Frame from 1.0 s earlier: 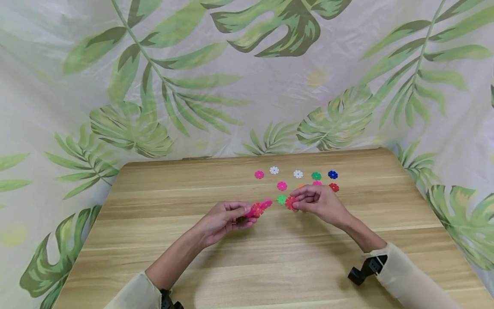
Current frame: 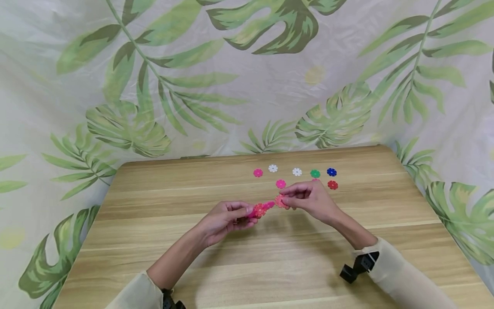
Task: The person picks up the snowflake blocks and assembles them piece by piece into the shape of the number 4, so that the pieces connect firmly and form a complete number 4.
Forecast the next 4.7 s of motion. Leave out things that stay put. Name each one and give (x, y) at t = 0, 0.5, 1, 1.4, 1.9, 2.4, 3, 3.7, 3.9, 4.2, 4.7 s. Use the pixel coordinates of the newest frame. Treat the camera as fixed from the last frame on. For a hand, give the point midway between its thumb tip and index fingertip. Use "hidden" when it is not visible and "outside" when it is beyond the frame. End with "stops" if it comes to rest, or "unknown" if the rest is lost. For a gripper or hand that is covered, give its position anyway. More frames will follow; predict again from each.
red snowflake block: (283, 202) (280, 202) (280, 202) (279, 206) (277, 204) (271, 201) stops
left hand: (246, 209) (247, 210) (249, 209) (247, 209) (245, 207) (239, 205) stops

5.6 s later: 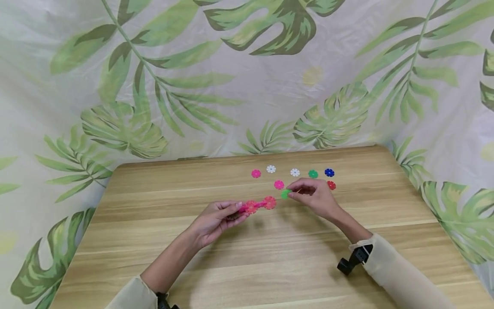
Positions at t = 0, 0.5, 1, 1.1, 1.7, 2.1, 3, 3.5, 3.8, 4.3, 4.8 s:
right hand: (279, 193) (279, 195) (277, 198) (276, 198) (275, 200) (275, 198) (295, 199) (310, 200) (314, 202) stops

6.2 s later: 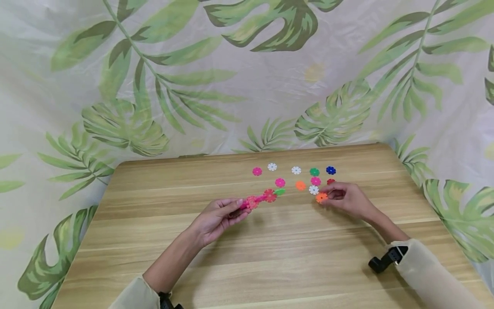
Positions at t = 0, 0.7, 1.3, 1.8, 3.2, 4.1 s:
pink, red and brown snowflake block assembly: (252, 203) (254, 204) (255, 205) (256, 206) (260, 211) (262, 212)
orange snowflake block: (322, 197) (307, 193) (298, 193) (294, 195) (290, 187) (282, 179)
left hand: (235, 201) (238, 202) (239, 203) (240, 205) (247, 210) (254, 211)
right hand: (311, 198) (298, 194) (288, 192) (285, 194) (280, 186) (272, 177)

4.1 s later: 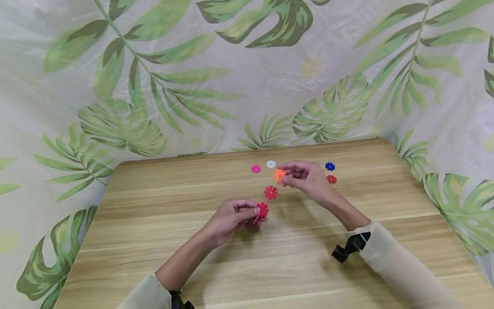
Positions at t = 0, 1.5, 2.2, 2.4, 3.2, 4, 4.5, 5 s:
pink, red and brown snowflake block assembly: (261, 210) (243, 194) (240, 189) (240, 189) (241, 182) (243, 179) (245, 178) (249, 178)
red snowflake block: (271, 192) (245, 175) (240, 170) (241, 170) (243, 163) (246, 160) (248, 160) (251, 158)
light green snowflake block: (276, 184) (247, 166) (241, 161) (242, 160) (244, 154) (247, 150) (249, 150) (253, 150)
orange snowflake block: (279, 176) (248, 156) (243, 152) (243, 152) (247, 147) (250, 142) (251, 141) (254, 140)
pink snowflake block: (279, 180) (279, 180) (278, 180) (277, 181) (263, 192) (255, 193) stops
left hand: (253, 209) (235, 195) (230, 188) (230, 188) (230, 182) (232, 178) (235, 178) (238, 178)
right hand: (270, 175) (271, 178) (269, 181) (268, 180) (258, 190) (250, 191) stops

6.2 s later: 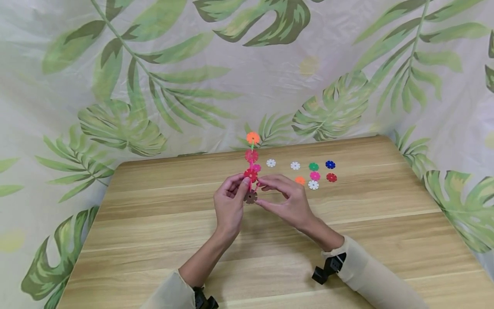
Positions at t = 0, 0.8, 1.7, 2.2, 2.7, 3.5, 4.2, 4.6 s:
pink, red and brown snowflake block assembly: (251, 176) (252, 175) (252, 174) (251, 173) (245, 174) (241, 176) (238, 175) (235, 173)
red snowflake block: (252, 156) (253, 155) (252, 153) (248, 153) (243, 154) (241, 156) (239, 155) (235, 153)
light green snowflake block: (252, 147) (254, 145) (252, 144) (248, 143) (243, 143) (242, 146) (241, 144) (237, 142)
orange snowflake block: (253, 137) (254, 135) (252, 134) (247, 133) (243, 134) (242, 135) (243, 134) (238, 132)
pink snowflake block: (257, 188) (259, 186) (260, 185) (258, 184) (254, 186) (248, 189) (243, 188) (240, 187)
left hand: (240, 176) (241, 176) (242, 175) (240, 174) (235, 175) (229, 176) (226, 174) (225, 173)
right hand: (249, 192) (252, 189) (253, 188) (253, 187) (257, 183) (263, 166) stops

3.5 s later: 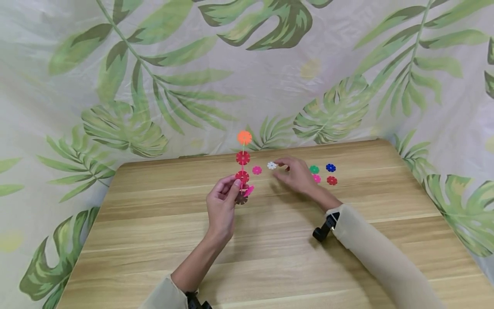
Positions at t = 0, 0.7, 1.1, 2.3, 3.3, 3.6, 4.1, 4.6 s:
white snowflake block: (272, 166) (271, 165) (271, 164) (268, 167) (260, 178) (258, 178) stops
right hand: (264, 168) (263, 164) (263, 165) (261, 166) (254, 176) (254, 176) (251, 178) (249, 180)

